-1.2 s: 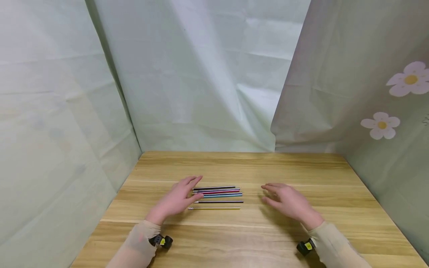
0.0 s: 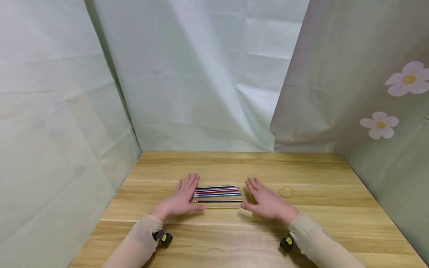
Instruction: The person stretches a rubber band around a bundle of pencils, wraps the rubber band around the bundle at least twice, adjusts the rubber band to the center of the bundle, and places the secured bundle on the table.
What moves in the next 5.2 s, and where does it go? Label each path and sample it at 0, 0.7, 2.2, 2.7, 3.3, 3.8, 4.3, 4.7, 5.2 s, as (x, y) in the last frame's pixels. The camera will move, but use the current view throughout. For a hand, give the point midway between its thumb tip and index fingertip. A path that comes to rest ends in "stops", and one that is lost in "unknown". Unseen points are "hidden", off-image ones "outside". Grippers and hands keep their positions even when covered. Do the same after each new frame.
left hand: (195, 192) (184, 197) (188, 196) (191, 194) (191, 193) (199, 190) (209, 195) stops
right hand: (237, 193) (233, 200) (232, 193) (230, 192) (229, 193) (224, 193) (219, 193) (216, 194) (216, 196)

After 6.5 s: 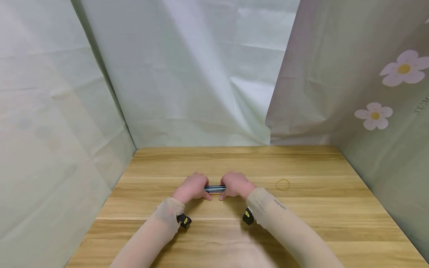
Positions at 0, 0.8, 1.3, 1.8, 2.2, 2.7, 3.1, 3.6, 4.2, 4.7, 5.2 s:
bundle of colored pencils: (214, 189) (215, 190) (217, 185) (220, 179) (222, 179) stops
left hand: (201, 196) (202, 198) (204, 191) (207, 182) (206, 180) (207, 179) (211, 183) (208, 181) stops
right hand: (215, 196) (215, 197) (217, 190) (219, 182) (221, 179) (222, 179) (224, 180) (235, 172) (238, 177) stops

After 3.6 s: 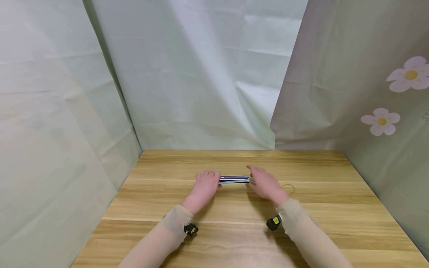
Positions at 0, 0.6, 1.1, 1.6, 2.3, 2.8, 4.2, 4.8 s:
right hand: (239, 176) (242, 180) (242, 180) (243, 179) (244, 181) (242, 178) (267, 181) (282, 193)

